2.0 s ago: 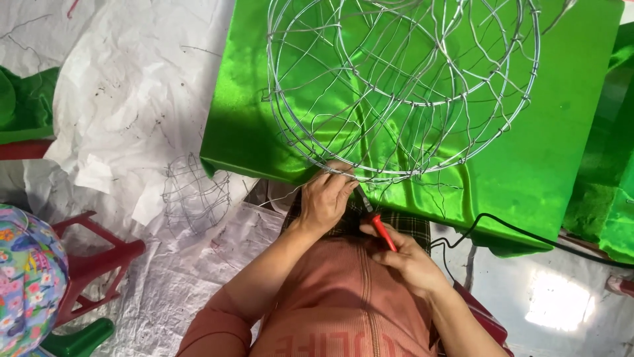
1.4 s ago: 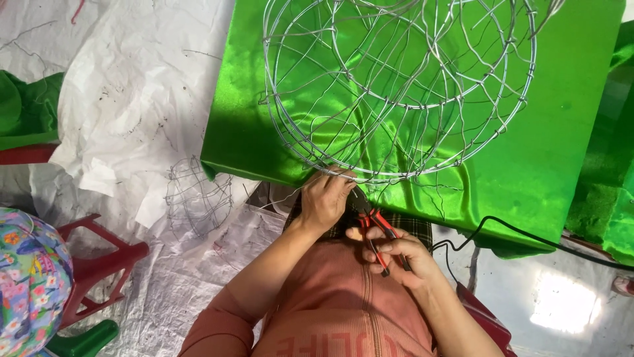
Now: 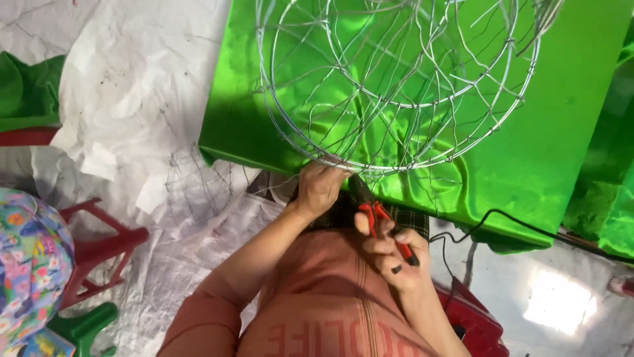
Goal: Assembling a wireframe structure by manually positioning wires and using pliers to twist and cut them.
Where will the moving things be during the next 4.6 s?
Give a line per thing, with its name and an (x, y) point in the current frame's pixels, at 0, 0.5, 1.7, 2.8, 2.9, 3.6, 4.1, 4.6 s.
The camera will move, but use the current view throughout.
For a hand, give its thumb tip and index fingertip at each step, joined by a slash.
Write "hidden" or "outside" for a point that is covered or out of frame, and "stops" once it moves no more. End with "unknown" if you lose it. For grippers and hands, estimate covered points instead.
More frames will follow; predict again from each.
red and black pliers: (376, 215) (438, 226) (394, 189) (391, 188) (391, 188) (393, 189) (393, 190) (401, 187)
right hand: (401, 242)/(395, 225) (442, 253)/(437, 232) (401, 195)/(402, 190) (414, 214)/(401, 193) (412, 215)/(400, 193) (414, 224)/(401, 197) (415, 220)/(402, 198) (417, 218)/(407, 196)

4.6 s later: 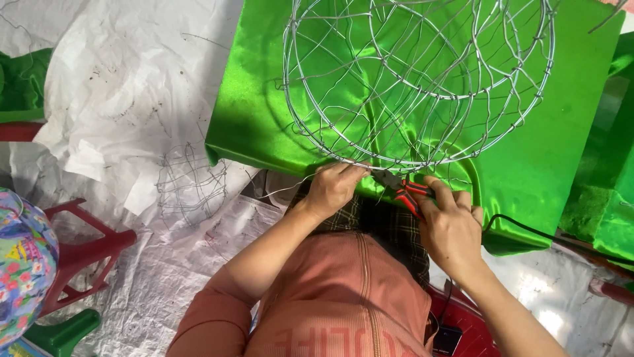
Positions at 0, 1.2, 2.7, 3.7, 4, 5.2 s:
large round wire basket frame: (418, 65) (417, 69) (421, 55) (415, 77) stops
red and black pliers: (407, 190) (404, 194) (413, 207) (401, 191) (397, 190) (394, 196)
right hand: (423, 221)/(414, 199) (427, 215)/(415, 201) (419, 238)/(415, 213) (417, 202)/(417, 198) (413, 197)/(412, 200) (413, 208)/(414, 214)

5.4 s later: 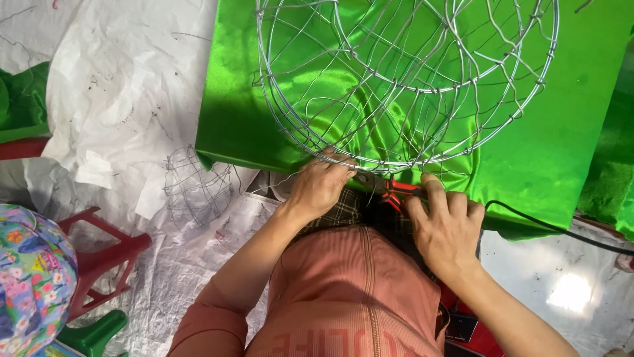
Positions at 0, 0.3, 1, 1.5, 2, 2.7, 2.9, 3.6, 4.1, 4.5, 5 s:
large round wire basket frame: (405, 63) (407, 65) (407, 64) (406, 65) (406, 65) (404, 66) (404, 66) (396, 66) (406, 51) (424, 43) (416, 28)
red and black pliers: (394, 190) (396, 189) (395, 189) (393, 191) (393, 190) (391, 188) (391, 185) (388, 190) (405, 193) (408, 200) (407, 178)
left hand: (350, 178)/(352, 173) (352, 175)/(352, 162) (354, 175)/(357, 170) (353, 174)/(357, 169) (353, 174)/(358, 167) (354, 171)/(354, 168) (354, 170)/(354, 167) (352, 168)/(354, 167) (357, 148)/(358, 150) (367, 126)/(389, 113) (367, 125)/(392, 82)
right hand: (417, 199)/(420, 206) (414, 199)/(418, 205) (408, 195)/(411, 198) (407, 196)/(409, 199) (407, 196)/(407, 200) (397, 195)/(402, 194) (410, 202)/(391, 186) (404, 217)/(391, 180) (409, 221)/(418, 177) (396, 223)/(384, 218) (396, 204)/(385, 192)

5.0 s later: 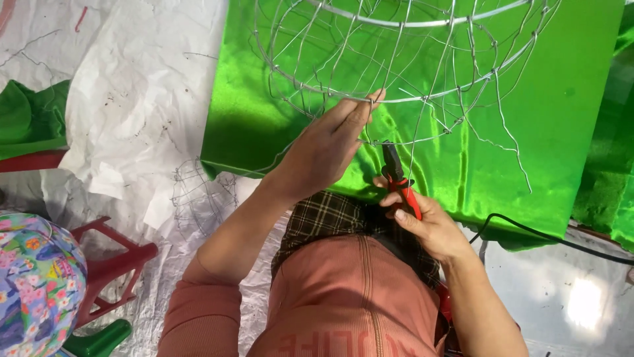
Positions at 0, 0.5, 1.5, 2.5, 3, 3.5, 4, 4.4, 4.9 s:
large round wire basket frame: (401, 48) (405, 27) (401, 16) (397, 18) (398, 19) (400, 34) (400, 15) (412, 16) (404, 20)
red and black pliers: (400, 186) (397, 149) (396, 107) (390, 105) (389, 144) (383, 192) (383, 135) (389, 130) (385, 175)
left hand: (360, 136)/(380, 96) (349, 105)/(370, 63) (332, 88)/(366, 55) (359, 124)/(371, 49) (363, 130)/(369, 60) (366, 142)/(372, 80) (352, 123)/(353, 55) (353, 128)/(361, 61) (360, 132)/(361, 71)
right hand: (390, 211)/(380, 199) (386, 184)/(370, 163) (389, 125)/(378, 104) (373, 104)/(375, 103) (386, 156)/(371, 149) (368, 221)/(362, 201) (371, 167)/(367, 157) (379, 154)/(375, 141) (374, 196)/(369, 186)

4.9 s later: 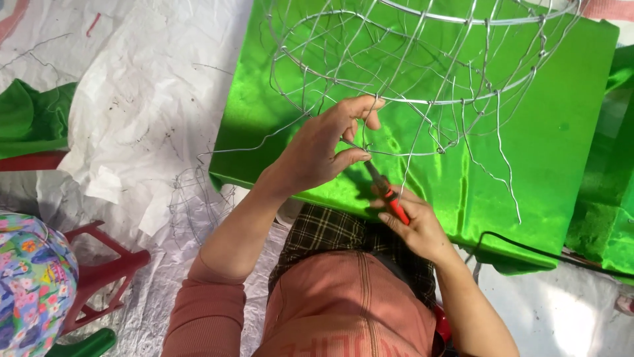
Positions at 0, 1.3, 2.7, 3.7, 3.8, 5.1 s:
large round wire basket frame: (416, 58) (422, 57) (412, 72) (423, 76) (426, 75) (411, 81)
red and black pliers: (389, 196) (400, 156) (400, 242) (386, 257) (387, 257) (417, 249)
left hand: (369, 156)/(374, 100) (364, 159)/(380, 105) (366, 174)/(388, 155) (416, 188)/(421, 158) (422, 189)/(425, 157) (428, 158)/(448, 165)
right hand: (377, 216)/(373, 206) (396, 176)/(393, 167) (382, 281)/(375, 261) (392, 310)/(379, 256) (391, 315)/(383, 259) (419, 294)/(421, 265)

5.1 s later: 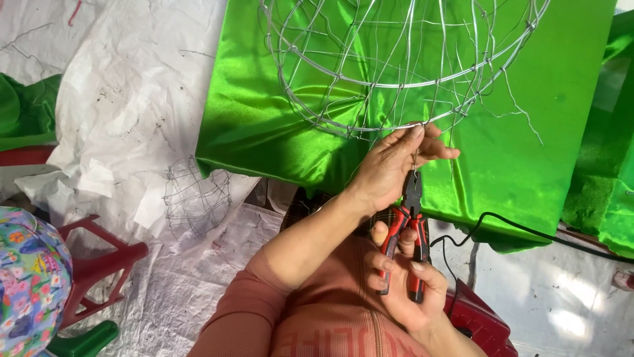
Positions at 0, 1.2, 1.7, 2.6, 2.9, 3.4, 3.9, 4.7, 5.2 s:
large round wire basket frame: (398, 48) (387, 51) (385, 47) (388, 40) (393, 39) (391, 35) (395, 35) stops
red and black pliers: (408, 224) (444, 225) (458, 184) (451, 174) (448, 169) (454, 157) (457, 157) (412, 199) (403, 195)
left hand: (418, 130)/(439, 136) (409, 94)/(437, 108) (406, 104)/(426, 110) (404, 97)/(431, 100) (405, 98)/(430, 101) (399, 89)/(432, 82) (405, 96)/(434, 89) (409, 113)/(440, 87) (400, 98)/(439, 95)
right hand: (411, 270)/(412, 241) (441, 242)/(440, 225) (476, 180)/(471, 186) (478, 172)/(483, 153) (474, 167)/(470, 138) (483, 146)/(493, 118) (458, 155)/(486, 124) (405, 250)/(393, 209) (397, 244)/(387, 215)

